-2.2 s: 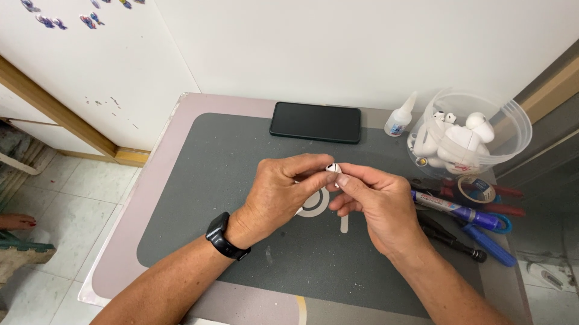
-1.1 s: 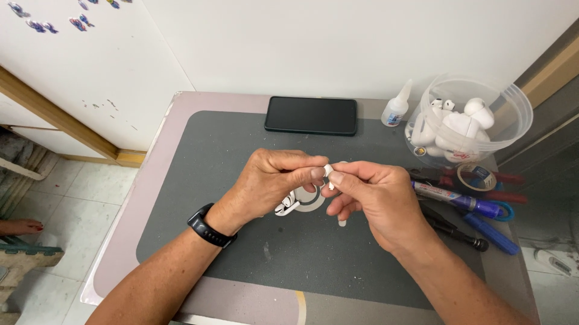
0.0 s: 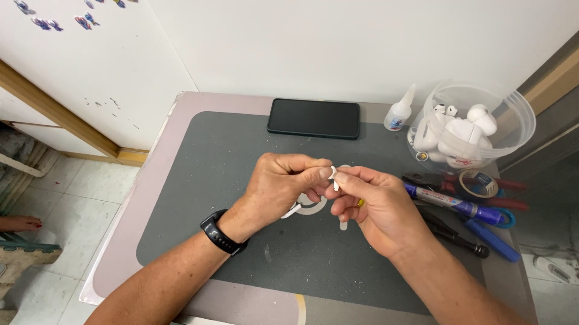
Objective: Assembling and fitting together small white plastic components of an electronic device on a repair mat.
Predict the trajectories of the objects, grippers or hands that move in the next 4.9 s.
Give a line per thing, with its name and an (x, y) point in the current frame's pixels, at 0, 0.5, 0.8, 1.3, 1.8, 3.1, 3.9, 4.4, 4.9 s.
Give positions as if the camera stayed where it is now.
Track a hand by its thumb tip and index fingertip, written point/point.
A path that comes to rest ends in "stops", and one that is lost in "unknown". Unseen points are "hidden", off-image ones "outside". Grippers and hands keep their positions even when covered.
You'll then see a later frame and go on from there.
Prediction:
white short-stem earbud: (333, 175) (328, 177) (329, 176) (326, 181) (327, 180) (334, 175) (325, 187) (326, 182) (327, 181)
left hand: (328, 172)/(333, 162) (323, 184)/(333, 161) (323, 185)/(332, 162) (316, 188)/(328, 167) (321, 187)/(332, 164) (330, 183)/(337, 165) (334, 194)/(339, 195) (323, 191)/(333, 167) (324, 189)/(334, 175)
right hand: (340, 177)/(329, 174) (337, 179)/(326, 177) (339, 178)/(327, 176) (334, 183)/(322, 180) (334, 183)/(323, 179) (342, 180)/(332, 174) (333, 193)/(321, 185) (335, 191)/(326, 179) (334, 191)/(329, 175)

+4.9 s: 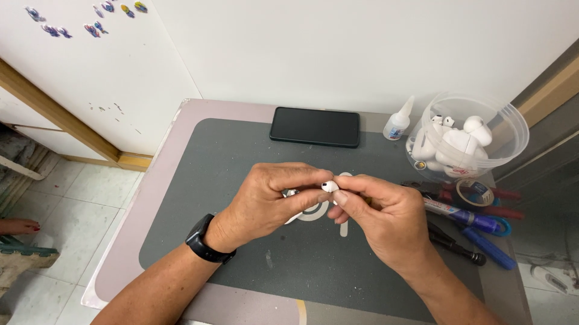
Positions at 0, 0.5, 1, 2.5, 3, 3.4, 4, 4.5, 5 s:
left hand: (328, 194)/(337, 181) (323, 196)/(337, 178) (325, 187)/(337, 178) (325, 187)/(336, 169) stops
right hand: (337, 197)/(332, 181) (338, 196)/(332, 184) (338, 191)/(331, 184) (339, 191)/(338, 180) (340, 192)/(339, 186) (344, 186)/(337, 183) (343, 189)/(337, 182) stops

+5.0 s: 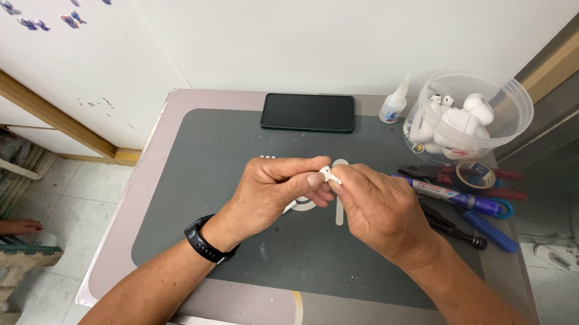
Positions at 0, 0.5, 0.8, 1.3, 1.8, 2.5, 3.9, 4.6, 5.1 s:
white short-stem earbud: (329, 174) (328, 179) (330, 179) (332, 173) (321, 172) (323, 181) (321, 178) (317, 178) (313, 181)
left hand: (319, 179)/(329, 159) (317, 183)/(328, 164) (319, 179)/(330, 164) (323, 173)/(336, 161) (319, 183)/(328, 159) (323, 192)/(330, 167) (318, 184)/(331, 163) (309, 170)/(324, 161) (309, 168)/(320, 168)
right hand: (337, 181)/(329, 174) (338, 186)/(330, 178) (340, 182)/(331, 182) (342, 170)/(331, 195) (331, 177)/(327, 153) (340, 176)/(333, 171) (324, 188)/(320, 209) (328, 177)/(325, 206) (326, 182)/(319, 199)

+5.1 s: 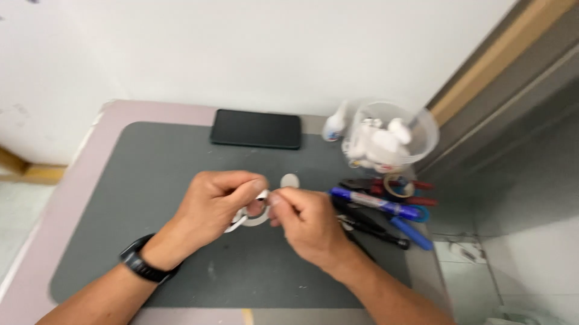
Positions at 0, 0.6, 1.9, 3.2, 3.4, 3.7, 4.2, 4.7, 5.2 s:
white short-stem earbud: (263, 195) (401, 101) hidden hidden hidden hidden hidden hidden hidden
white long-stem earbud with split shell: hidden (215, 208) (244, 175) (369, 135) (393, 121) (303, 166) (289, 181) (281, 190) (283, 185)
white earbud with black vent: (235, 224) (235, 224) (235, 224) (235, 224) (235, 224) (242, 226) (223, 194) hidden hidden
left hand: (260, 183)/(270, 183) (222, 149)/(234, 152) (246, 181)/(246, 181) (249, 174)/(247, 149) (229, 189)/(214, 196) (230, 229)/(250, 212) (217, 202)/(201, 209) (219, 211)/(244, 204) (241, 217)/(238, 217)
right hand: (276, 196)/(269, 212) (408, 108)/(402, 115) (277, 201)/(274, 181) (359, 151)/(355, 137) (399, 133)/(400, 121) (308, 170)/(300, 159) (292, 187)/(286, 183) (288, 197)/(278, 193) (291, 192)/(281, 183)

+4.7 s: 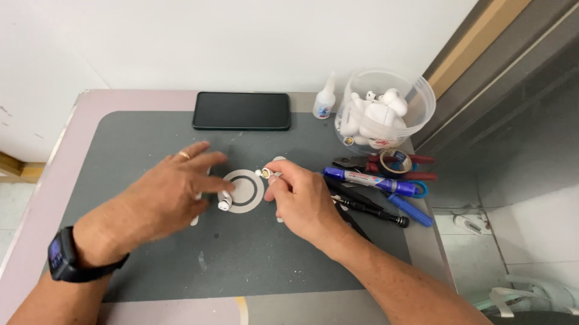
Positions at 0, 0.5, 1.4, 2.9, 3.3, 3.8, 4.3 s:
white long-stem earbud with split shell: (266, 173) (270, 167) (252, 160) (249, 181) (254, 182) stops
left hand: (204, 199)/(231, 190) (228, 204)/(226, 204) (240, 174)/(252, 171) (244, 185)/(251, 184) (242, 177)/(252, 173) (247, 183)/(260, 176) (248, 189)/(259, 174)
right hand: (274, 180)/(264, 176) (277, 175)/(267, 165) (267, 178)/(262, 160) (260, 185)/(253, 177) (265, 184)/(257, 178) stops

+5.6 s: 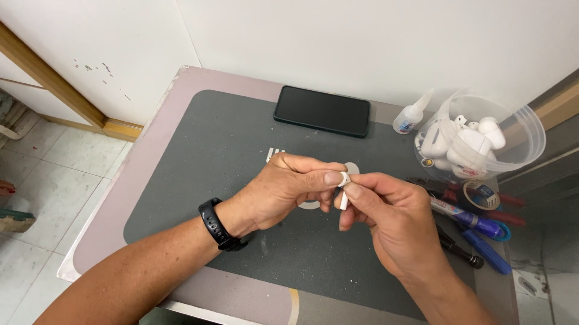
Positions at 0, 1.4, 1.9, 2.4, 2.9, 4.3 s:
left hand: (336, 178)/(347, 174) (336, 178)/(353, 170) (339, 176)/(354, 170) (338, 176)/(353, 168) (337, 176)/(355, 172) (342, 188)/(357, 174)

